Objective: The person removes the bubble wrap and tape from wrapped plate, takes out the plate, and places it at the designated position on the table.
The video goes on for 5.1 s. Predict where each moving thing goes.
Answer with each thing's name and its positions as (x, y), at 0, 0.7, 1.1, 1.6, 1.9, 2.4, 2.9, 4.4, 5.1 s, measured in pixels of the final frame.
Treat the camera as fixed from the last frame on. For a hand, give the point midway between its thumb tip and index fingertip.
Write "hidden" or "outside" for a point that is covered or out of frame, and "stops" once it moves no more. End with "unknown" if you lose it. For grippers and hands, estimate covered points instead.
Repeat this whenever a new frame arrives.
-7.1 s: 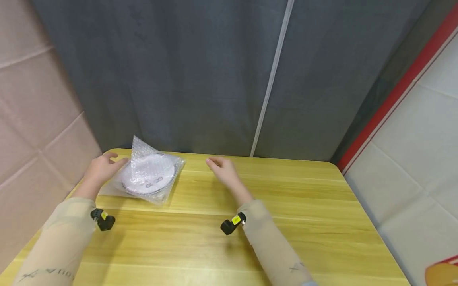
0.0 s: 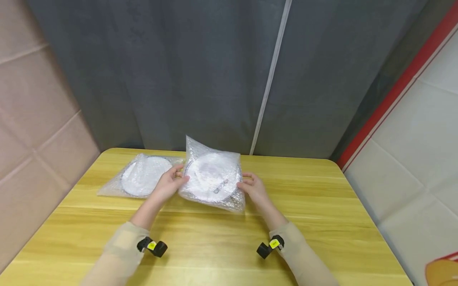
white plate with red characters: (212, 177) (230, 189) (236, 193) (239, 198) stops
clear bubble wrap sheet: (212, 176) (230, 188) (236, 193) (239, 198) stops
left hand: (185, 171) (204, 183) (211, 188) (215, 194) stops
right hand: (239, 180) (256, 193) (263, 199) (265, 205) (266, 205) (266, 205) (266, 203) (239, 222) (236, 223)

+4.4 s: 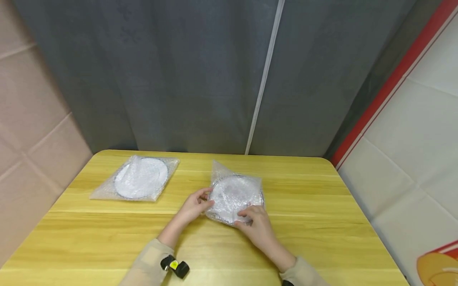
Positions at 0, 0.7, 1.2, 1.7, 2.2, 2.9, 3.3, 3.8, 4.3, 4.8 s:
clear bubble wrap sheet: (235, 197) (236, 198) (236, 198) (236, 196) (236, 195) (237, 192) (239, 191) (240, 189) (239, 189) (235, 188)
left hand: (212, 197) (212, 198) (211, 197) (212, 197) (212, 197) (212, 194) (212, 193) (211, 193) (208, 192) (201, 191)
right hand: (235, 222) (232, 224) (232, 225) (234, 227) (236, 224) (246, 215) (246, 213) (244, 214) (249, 209) (257, 205)

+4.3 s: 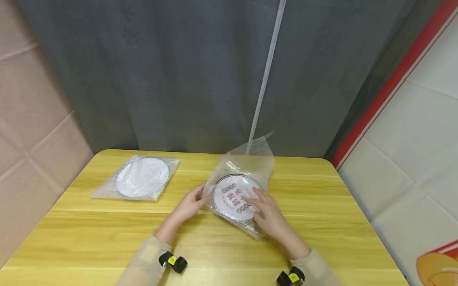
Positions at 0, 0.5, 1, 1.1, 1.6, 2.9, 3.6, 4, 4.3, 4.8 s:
left hand: (209, 192) (201, 190) (186, 178) (185, 177) (187, 185) (183, 193) (184, 197) (186, 200) (188, 205) (192, 211)
right hand: (250, 208) (258, 205) (267, 195) (268, 194) (280, 191) (280, 208) stops

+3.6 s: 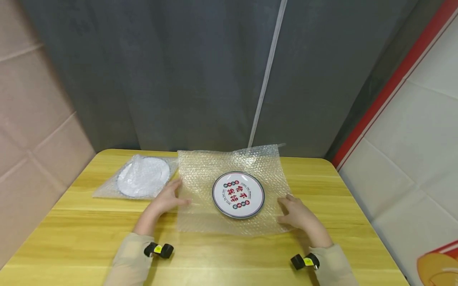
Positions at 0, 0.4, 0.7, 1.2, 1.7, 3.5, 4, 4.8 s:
white plate with red characters: (238, 195) (238, 195) (238, 195) (238, 195) (238, 195) (238, 195) (239, 193) (248, 185)
left hand: (184, 191) (185, 195) (187, 200) (190, 206) unknown
right hand: (278, 211) (278, 211) (278, 211) (277, 211) (276, 210) (261, 197) (261, 196) (271, 191)

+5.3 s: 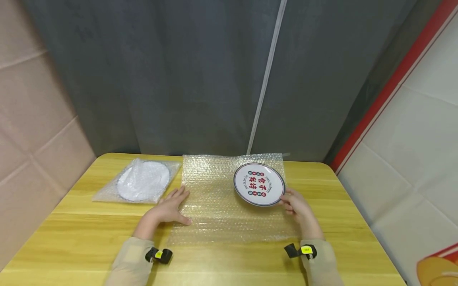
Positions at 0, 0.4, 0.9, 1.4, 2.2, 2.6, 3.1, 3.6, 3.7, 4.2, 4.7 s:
white plate with red characters: (259, 185) (270, 181) (283, 179) (296, 179) (312, 184) stops
right hand: (281, 195) (293, 192) (304, 192) (315, 195) (330, 202) (332, 204) stops

